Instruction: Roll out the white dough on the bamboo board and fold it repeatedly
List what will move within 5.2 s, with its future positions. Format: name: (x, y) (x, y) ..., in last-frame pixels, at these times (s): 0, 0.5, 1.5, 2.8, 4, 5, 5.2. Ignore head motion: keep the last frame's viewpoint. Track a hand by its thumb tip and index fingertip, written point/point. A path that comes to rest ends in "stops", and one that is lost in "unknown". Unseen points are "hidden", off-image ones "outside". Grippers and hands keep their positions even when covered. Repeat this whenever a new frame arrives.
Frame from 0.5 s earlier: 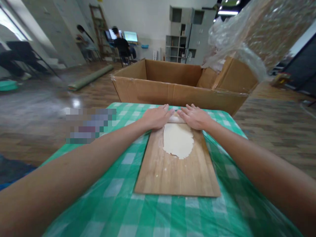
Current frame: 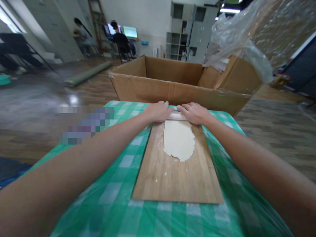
wooden rolling pin: (176, 117) (178, 128) (178, 116) (177, 132) (178, 126) (175, 126) (175, 125)
left hand: (173, 109)/(168, 109) (176, 132)/(170, 119) (177, 103)/(169, 99) (172, 139)/(167, 122) (171, 125)/(169, 120) (173, 129)/(165, 115) (175, 132)/(165, 117)
right hand: (178, 111)/(179, 109) (183, 133)/(186, 123) (182, 110)/(177, 105) (184, 146)/(188, 125) (184, 128)/(186, 123) (185, 127)/(182, 120) (186, 122)/(181, 119)

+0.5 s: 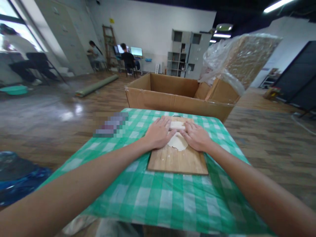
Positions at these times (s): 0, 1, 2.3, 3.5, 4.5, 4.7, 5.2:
wooden rolling pin: (177, 128) (178, 121) (176, 130) (177, 127) (175, 127) (175, 126) (176, 140)
left hand: (176, 130)/(171, 121) (177, 110)/(170, 108) (173, 135)/(169, 123) (172, 126)/(170, 123) (174, 129)/(167, 119) (175, 131)/(167, 121) (174, 152)/(167, 139)
right hand: (181, 131)/(183, 125) (180, 116)/(177, 112) (181, 139)/(185, 126) (182, 127)/(184, 125) (182, 126)/(180, 123) (183, 123)/(180, 123) (187, 143)/(183, 133)

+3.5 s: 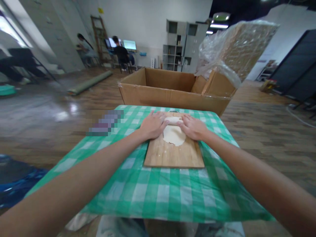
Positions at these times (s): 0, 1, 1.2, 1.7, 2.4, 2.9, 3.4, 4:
wooden rolling pin: (173, 122) (171, 122) (172, 121) (173, 136) (173, 124) (174, 130) (173, 124) (172, 129)
left hand: (168, 121)/(166, 119) (170, 124)/(163, 115) (171, 126)/(163, 116) (170, 148)/(163, 135) (168, 115)/(167, 115) (170, 126)/(164, 126) (167, 117)/(166, 119) (167, 123)/(165, 119)
right hand: (178, 122)/(180, 120) (179, 121)/(177, 118) (179, 118)/(176, 118) (184, 138)/(180, 128) (178, 119)/(177, 116) (181, 130)/(179, 125) (178, 121)/(178, 119) (178, 126)/(179, 121)

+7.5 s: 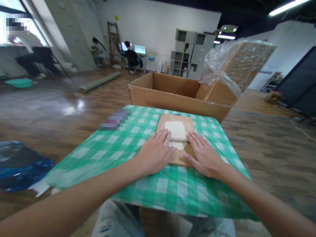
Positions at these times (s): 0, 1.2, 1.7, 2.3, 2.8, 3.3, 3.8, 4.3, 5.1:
wooden rolling pin: (178, 138) (176, 126) (177, 137) (177, 131) (176, 124) (175, 136) (175, 139) (177, 127) (176, 131)
left hand: (175, 147)/(171, 134) (173, 121)/(166, 116) (175, 147)/(169, 132) (172, 128)/(166, 121) (172, 118)/(169, 116) (172, 142)/(167, 129) (172, 153)/(167, 135) (175, 123)/(169, 117) (172, 129)/(169, 123)
right hand: (184, 155)/(187, 136) (181, 121)/(179, 118) (187, 155)/(187, 137) (183, 131)/(183, 125) (181, 120)/(180, 119) (182, 151)/(185, 134) (182, 162)/(186, 139) (181, 125)/(179, 123) (182, 134)/(182, 127)

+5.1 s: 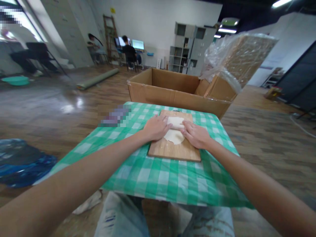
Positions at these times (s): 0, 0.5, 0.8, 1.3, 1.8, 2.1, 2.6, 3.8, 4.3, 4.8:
wooden rolling pin: (176, 127) (174, 134) (174, 139) (174, 129) (175, 124) (174, 131) (172, 139) (177, 130) (178, 125) (178, 138)
left hand: (172, 125)/(169, 119) (171, 146)/(167, 130) (168, 158)/(165, 136) (172, 136)/(166, 123) (171, 122)/(168, 118) (169, 137)/(166, 125) (165, 156)/(164, 136) (177, 126)/(173, 118) (175, 121)/(173, 116) (177, 151)/(172, 131)
right hand: (182, 129)/(182, 123) (181, 156)/(183, 134) (180, 172)/(183, 140) (181, 137)/(182, 125) (180, 125)/(181, 120) (182, 142)/(184, 128) (180, 167)/(183, 139) (183, 130)/(181, 125) (182, 118)/(180, 119) (184, 152)/(187, 134)

